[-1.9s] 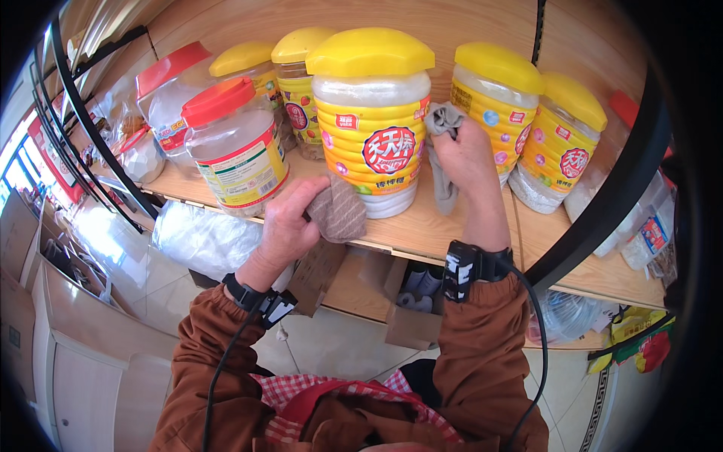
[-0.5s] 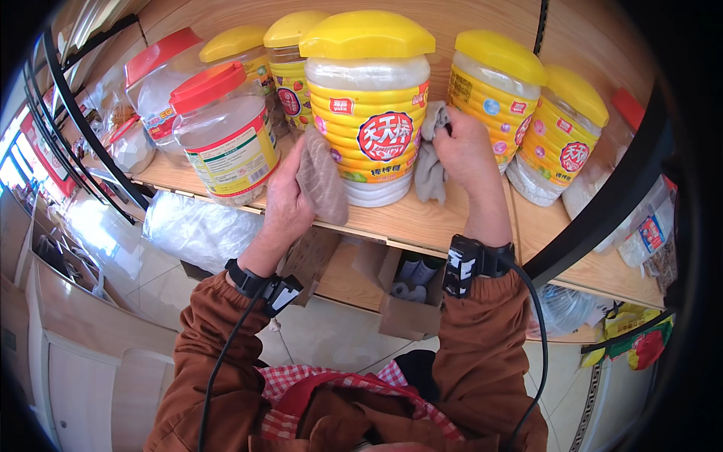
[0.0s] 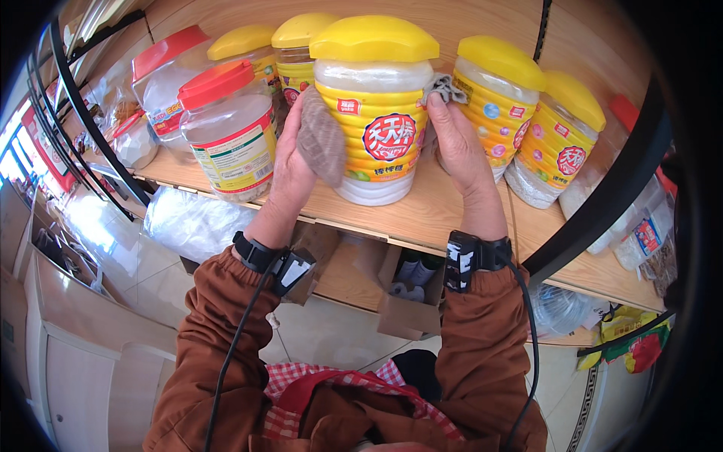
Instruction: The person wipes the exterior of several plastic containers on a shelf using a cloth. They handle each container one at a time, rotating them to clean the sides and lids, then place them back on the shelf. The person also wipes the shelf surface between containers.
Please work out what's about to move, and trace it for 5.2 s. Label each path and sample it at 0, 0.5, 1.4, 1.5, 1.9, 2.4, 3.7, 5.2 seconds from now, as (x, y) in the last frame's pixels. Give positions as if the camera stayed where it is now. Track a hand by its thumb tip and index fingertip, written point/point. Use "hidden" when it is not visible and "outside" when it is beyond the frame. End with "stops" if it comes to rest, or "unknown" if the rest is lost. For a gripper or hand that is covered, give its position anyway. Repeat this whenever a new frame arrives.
brown striped cloth: (322, 138) (328, 121) (292, 132) (294, 143) (305, 149) (289, 125) (307, 138) (323, 120)
light gray cloth: (442, 96) (442, 78) (434, 96) (434, 97) (436, 96) (450, 81) (444, 106) (404, 110)
left hand: (319, 124)/(310, 95) (337, 118)/(301, 74) (301, 117)/(292, 104) (300, 126)/(292, 109) (325, 138)/(317, 114) (281, 100)/(275, 79) (327, 124)/(304, 96) (338, 116)/(309, 74)
right hand: (436, 93)/(413, 100) (436, 101)/(430, 82) (408, 114)/(409, 107) (410, 113)/(409, 117) (427, 94)/(397, 104) (426, 93)/(415, 90) (442, 107)/(435, 92) (416, 126)/(408, 95)

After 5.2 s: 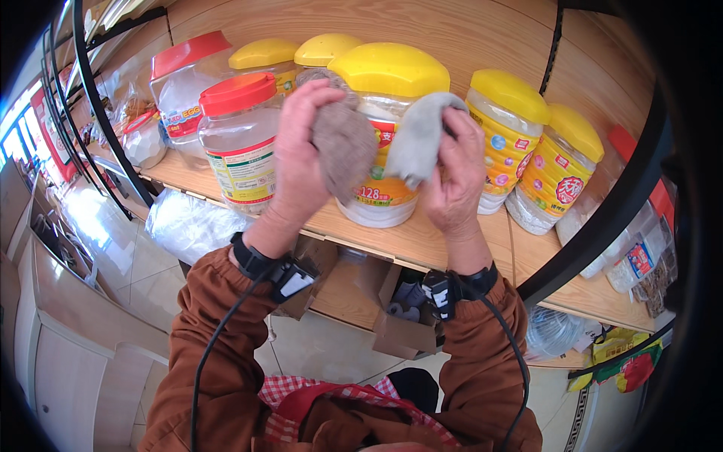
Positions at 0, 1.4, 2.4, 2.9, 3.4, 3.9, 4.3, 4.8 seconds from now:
brown striped cloth: (342, 141) (315, 180) (311, 186) (314, 183) (324, 157) (361, 222) (321, 227) (351, 206)
light gray cloth: (419, 138) (457, 141) (447, 142) (450, 142) (442, 134) (403, 174) (422, 178) (428, 177)
left hand: (357, 138)/(333, 95) (311, 151)/(318, 135) (344, 168)/(332, 145) (329, 156)/(316, 131) (358, 136)/(294, 83) (375, 201)/(383, 171) (331, 210)/(333, 181) (354, 192)/(334, 136)
right hand: (429, 154)/(424, 124) (442, 130)/(436, 149) (400, 162)/(399, 138) (415, 145)/(421, 135) (395, 157)/(419, 116) (393, 183)/(397, 166) (420, 162)/(412, 161) (419, 158)/(421, 155)

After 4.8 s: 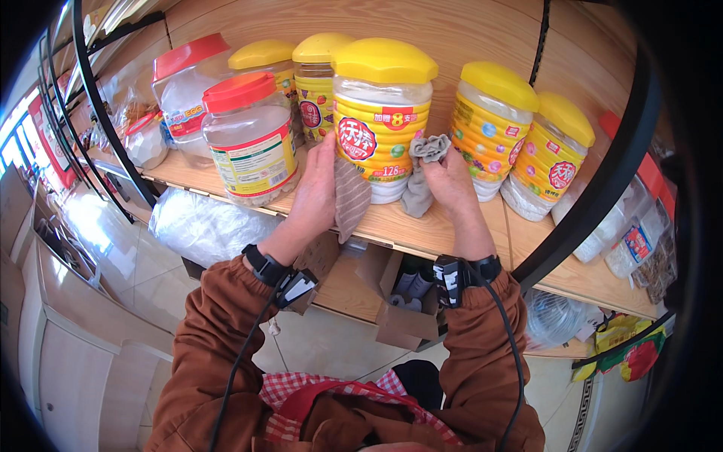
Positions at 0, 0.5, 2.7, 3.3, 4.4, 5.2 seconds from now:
yellow-lidded lollipop jar: (381, 123) (403, 110) (417, 55) stops
yellow-lidded lollipop jar: (491, 129) (491, 129) (481, 139) (462, 152) (413, 158) (425, 156)
brown striped cloth: (350, 197) (375, 170) (462, 91) (424, 106) (398, 253) (406, 64)
light gray cloth: (424, 167) (418, 164) (519, 146) (515, 133) (486, 130) (474, 91)
left hand: (352, 183)/(332, 131) (362, 154)/(359, 111) (505, 77)/(494, 80) (465, 75)/(464, 68) (397, 243)/(427, 226) (398, 40)/(420, 36)
right hand: (414, 149)/(416, 147) (419, 164)/(426, 147) (506, 141)/(524, 138) (513, 135)/(493, 125) (483, 133)/(450, 125) (489, 69)/(479, 73)

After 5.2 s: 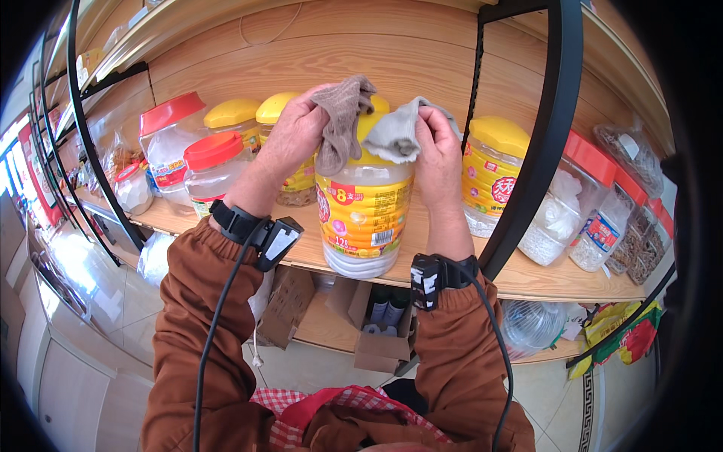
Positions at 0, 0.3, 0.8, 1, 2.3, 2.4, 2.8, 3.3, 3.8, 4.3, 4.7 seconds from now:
brown striped cloth: (342, 119) (322, 106) (353, 96) (330, 98) (393, 160) (386, 185) (401, 114) (355, 112) (354, 100) (404, 154) (374, 104)
light gray cloth: (401, 132) (397, 129) (409, 133) (422, 142) (423, 144) (416, 153) (415, 167) (404, 164) (412, 155) (421, 141) (403, 159)
left hand: (333, 99)/(354, 91) (306, 92)/(313, 87) (343, 105)/(347, 95) (327, 99)/(331, 92) (375, 174)/(406, 138) (371, 186)/(405, 163) (395, 125)/(398, 107) (351, 113)/(358, 102) (357, 99)/(362, 101) (392, 148)/(413, 121) (372, 102)/(378, 99)
right hand: (411, 111)/(406, 115) (410, 117)/(409, 119) (415, 124)/(412, 118) (428, 128)/(427, 120) (414, 149)/(411, 129) (415, 149)/(407, 138) (412, 153)/(414, 133) (409, 151)/(408, 125) (408, 152)/(412, 137) (404, 152)/(402, 124) (393, 160)/(408, 126)

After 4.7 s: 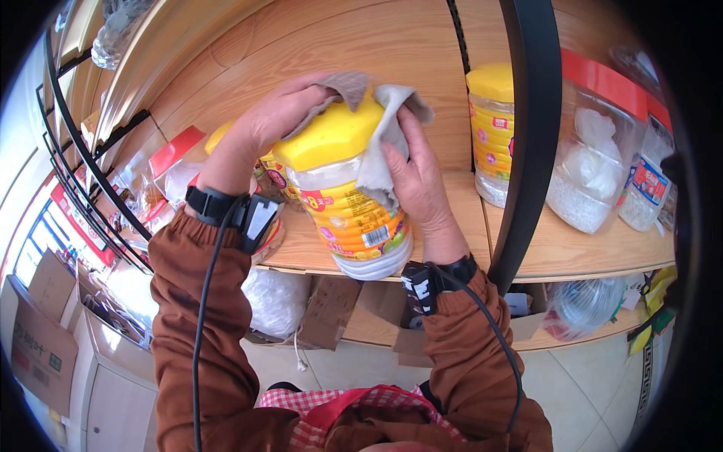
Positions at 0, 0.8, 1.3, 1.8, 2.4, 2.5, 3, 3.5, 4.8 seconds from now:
yellow-lidded lollipop jar: (346, 190) (351, 197) (354, 191) (355, 190) (351, 188) (354, 190) (351, 191) (359, 185) (362, 188)
brown striped cloth: (341, 90) (362, 115) (285, 116) (304, 183) (325, 207) (314, 214) (312, 224) (344, 260) (312, 227)
light gray cloth: (386, 141) (393, 156) (400, 147) (407, 146) (399, 162) (409, 171) (400, 181) (403, 228) (398, 229)
left hand: (334, 90)/(349, 83) (344, 110)/(361, 83) (278, 125)/(305, 115) (320, 205)/(285, 167) (330, 225)/(310, 185) (323, 225)/(295, 186) (324, 231)/(285, 194) (357, 267)/(322, 231) (320, 219)/(321, 198)
right hand: (371, 146)/(385, 103) (387, 137)/(394, 102) (400, 130)/(390, 100) (403, 133)/(400, 117) (381, 200)/(384, 163) (393, 192)/(400, 153) (370, 212)/(402, 159) (376, 244)/(406, 194) (391, 202)/(401, 176)

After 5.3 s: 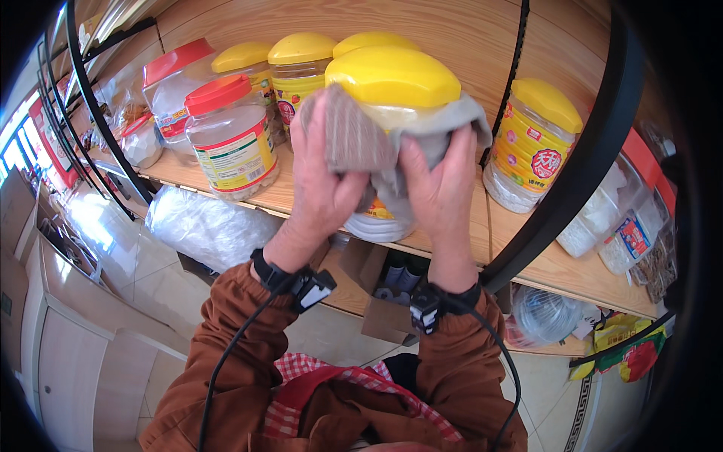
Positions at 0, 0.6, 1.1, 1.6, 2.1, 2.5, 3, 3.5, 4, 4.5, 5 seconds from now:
yellow-lidded lollipop jar: (390, 138) (390, 145) (401, 151) (407, 150) (421, 153) (421, 150) (426, 148) (402, 159) (419, 143) (419, 131) (410, 146)
brown striped cloth: (352, 136) (320, 159) (321, 179) (325, 185) (332, 193) (345, 200) (340, 202) (415, 87) (374, 226) (424, 213) (441, 77)
light gray cloth: (435, 136) (417, 199) (457, 183) (447, 197) (483, 164) (454, 197) (483, 168) (486, 85) (452, 210) (481, 165) (504, 87)
left hand: (360, 162)/(323, 98) (323, 144)/(352, 142) (342, 173)/(330, 152) (355, 185)/(350, 142) (365, 191)/(359, 141) (375, 208)/(371, 143) (368, 185)/(360, 153) (416, 66)/(388, 16) (379, 219)/(397, 191) (418, 193)/(445, 162) (447, 64)/(469, 50)
right hand: (400, 142)/(443, 107) (406, 186)/(425, 155) (458, 174)/(453, 161) (439, 190)/(438, 164) (473, 158)/(458, 149) (407, 206)/(461, 166) (480, 155)/(465, 148) (434, 103)/(478, 68) (429, 219)/(439, 191) (447, 176)/(470, 144) (448, 95)/(469, 71)

